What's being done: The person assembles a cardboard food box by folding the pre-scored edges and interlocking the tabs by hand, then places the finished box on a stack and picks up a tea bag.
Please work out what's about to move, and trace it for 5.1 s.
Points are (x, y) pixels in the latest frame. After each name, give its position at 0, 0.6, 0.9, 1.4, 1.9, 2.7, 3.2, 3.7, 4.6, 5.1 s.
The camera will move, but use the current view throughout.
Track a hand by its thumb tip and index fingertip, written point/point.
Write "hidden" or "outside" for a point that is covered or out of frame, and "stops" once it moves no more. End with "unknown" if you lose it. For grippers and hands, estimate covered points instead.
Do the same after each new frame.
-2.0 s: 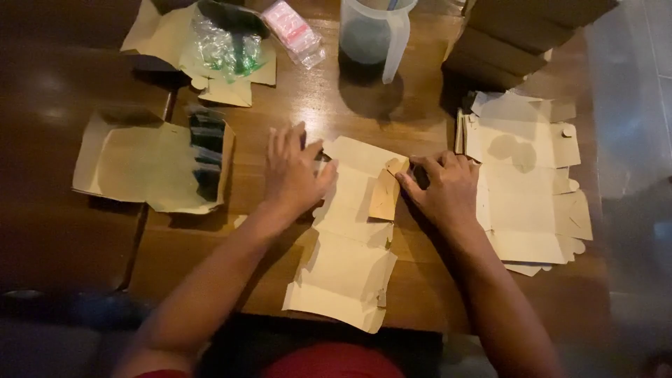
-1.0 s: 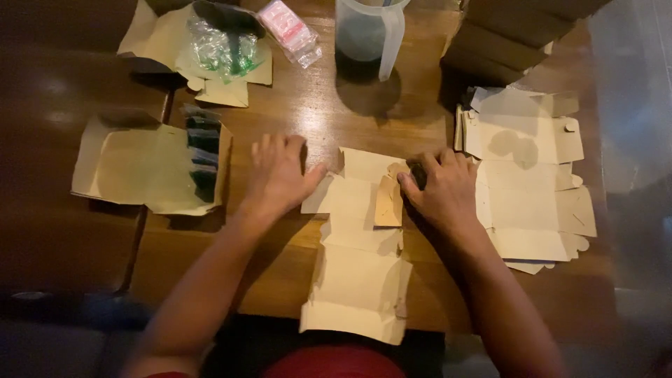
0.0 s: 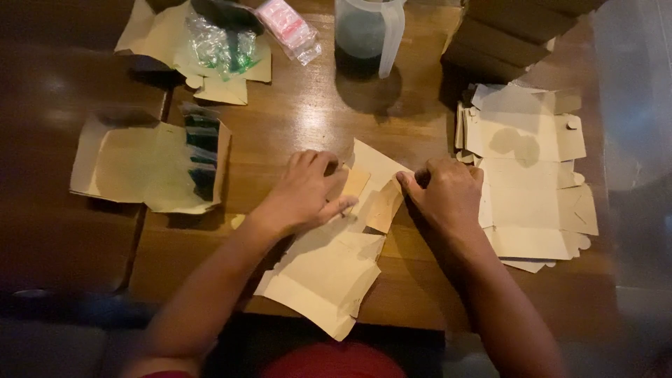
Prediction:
brown cardboard food box blank: (338, 239) (346, 247) (346, 248) (337, 239) (345, 220) (345, 227) (347, 222) (345, 222) (342, 221) (349, 229)
left hand: (354, 199)/(343, 180) (335, 227)/(329, 221) (313, 214)/(324, 179) (319, 177)/(305, 178) (329, 201)/(331, 186) (332, 219)/(325, 215) (330, 192)/(327, 176) (318, 187)/(310, 167) (307, 180)/(298, 180) (308, 184)/(298, 187)
right hand: (401, 175)/(424, 179) (401, 178)/(423, 181) (402, 172)/(417, 168) (389, 202)/(402, 199) (393, 189)/(408, 196) (360, 209)/(342, 187) (373, 204)/(378, 195) (362, 208)/(352, 188) (349, 196)/(351, 179) (325, 192)/(306, 162)

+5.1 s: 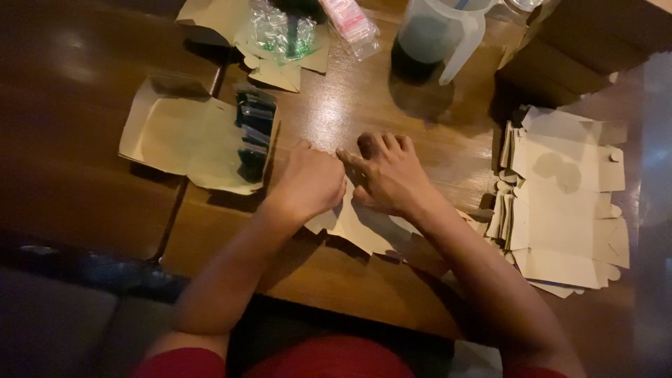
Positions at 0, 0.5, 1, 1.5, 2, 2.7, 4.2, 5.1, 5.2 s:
brown cardboard food box blank: (380, 229) (387, 204) (396, 208) (402, 216) (407, 217) (412, 216) (411, 217) (390, 215) (393, 216)
left hand: (345, 179)/(332, 181) (329, 181)/(328, 177) (334, 223)/(351, 163) (339, 209)/(346, 167) (332, 205)/(348, 166) (387, 243)/(407, 195) (402, 261)/(409, 254) (387, 249)/(391, 248) (392, 250)/(399, 250)
right hand: (362, 190)/(346, 157) (341, 252)/(341, 228) (352, 230)/(374, 221) (332, 253)/(328, 232) (336, 243)/(334, 231) (408, 267)/(406, 252) (452, 278)/(458, 278) (454, 296)/(461, 282) (466, 279)/(465, 255)

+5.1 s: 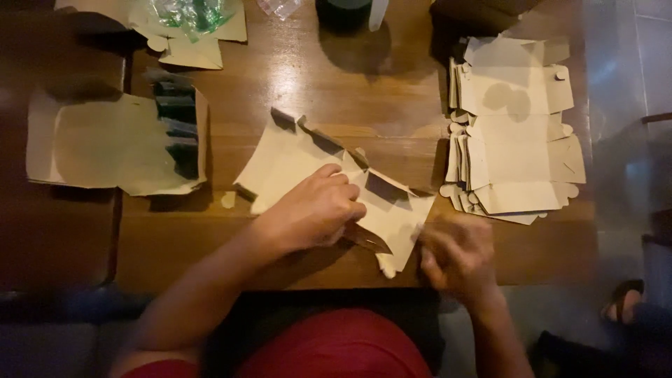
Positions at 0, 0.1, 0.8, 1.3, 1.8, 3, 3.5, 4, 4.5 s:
brown cardboard food box blank: (341, 184) (345, 184) (355, 155) (347, 158) (349, 159) (365, 139) (377, 117) stops
left hand: (345, 219)/(349, 217) (350, 219)/(357, 218) (361, 231)/(350, 218) (342, 215)/(323, 208) (342, 211)/(328, 199) (326, 140)/(295, 80) (332, 156)/(326, 98) (334, 146)/(337, 126) (341, 158)/(349, 151)
right hand: (420, 250)/(424, 235) (429, 231)/(423, 208) (369, 222)/(380, 213) (389, 186)/(403, 171) (408, 200)/(408, 193) (364, 192)/(364, 186) (353, 171)/(348, 166) (352, 160)/(348, 157) (357, 155)/(358, 153)

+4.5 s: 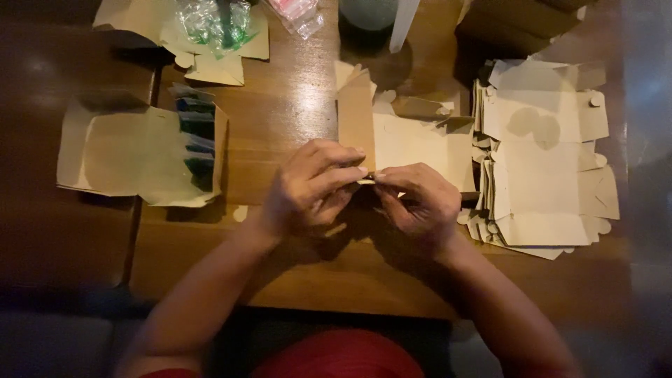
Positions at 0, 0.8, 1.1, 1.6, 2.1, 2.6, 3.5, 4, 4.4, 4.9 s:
brown cardboard food box blank: (401, 142) (401, 246) (389, 238) (396, 239) (411, 247) (400, 253) (379, 258) (368, 257) stops
left hand: (359, 182)/(366, 176) (365, 180)/(374, 172) (365, 171)/(356, 169) (363, 174)/(359, 174) (359, 170)/(353, 179) (368, 178)/(364, 172) (366, 187)/(370, 183) (361, 184)/(369, 176) (362, 181)/(370, 173) (365, 178)/(375, 166)
right hand: (375, 180)/(375, 179) (382, 167)/(391, 171) (375, 181)/(381, 176) (390, 169)/(399, 169) (387, 168)/(395, 171) (380, 175)/(392, 179) (378, 184)/(388, 181) (375, 189)/(383, 165) (385, 172)/(391, 173) (386, 171)/(393, 172)

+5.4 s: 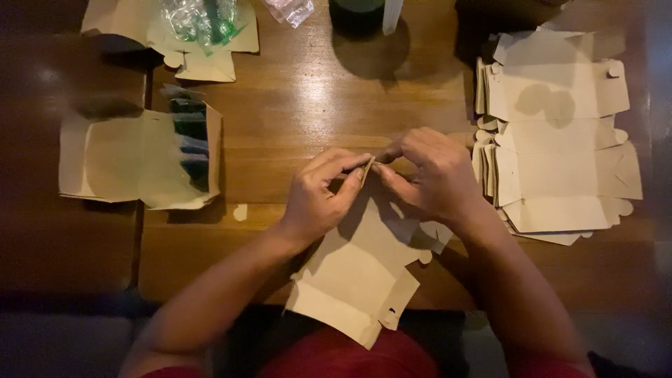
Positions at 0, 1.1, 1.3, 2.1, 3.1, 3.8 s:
brown cardboard food box blank: (365, 248) (361, 197) (373, 175) (403, 198) (402, 203) (403, 205)
left hand: (364, 170)/(371, 157) (325, 133)/(329, 135) (314, 126)/(318, 130) (339, 142)/(341, 141) (344, 158)/(347, 156) (349, 161)/(353, 159)
right hand: (377, 161)/(388, 160) (377, 163)/(375, 166) (381, 162)/(381, 161) (363, 172)/(367, 165) (370, 161)/(381, 167) (371, 163)/(388, 175)

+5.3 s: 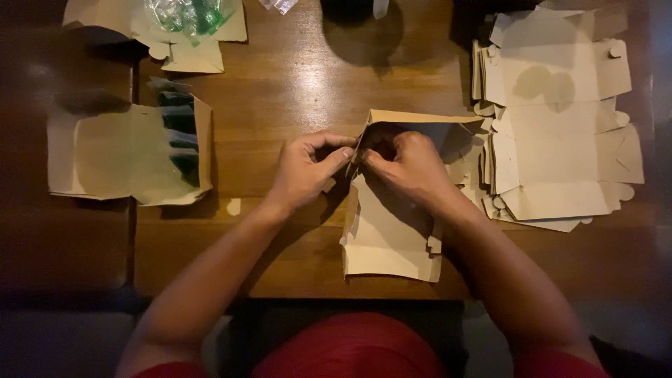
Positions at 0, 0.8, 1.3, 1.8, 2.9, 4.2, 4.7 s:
brown cardboard food box blank: (397, 195) (395, 196) (392, 195) (389, 198) (384, 194) (390, 190) (346, 172)
left hand: (351, 144)/(354, 134) (355, 156)/(355, 155) (351, 155)/(346, 149) (346, 155)/(348, 155) (341, 147)/(342, 147) (360, 155)/(360, 136) (303, 126)/(311, 120)
right hand: (364, 155)/(395, 169) (366, 161)/(400, 177) (366, 168)/(397, 184) (356, 157)/(392, 182) (358, 173)/(387, 182) (368, 148)/(397, 163) (445, 91)/(438, 83)

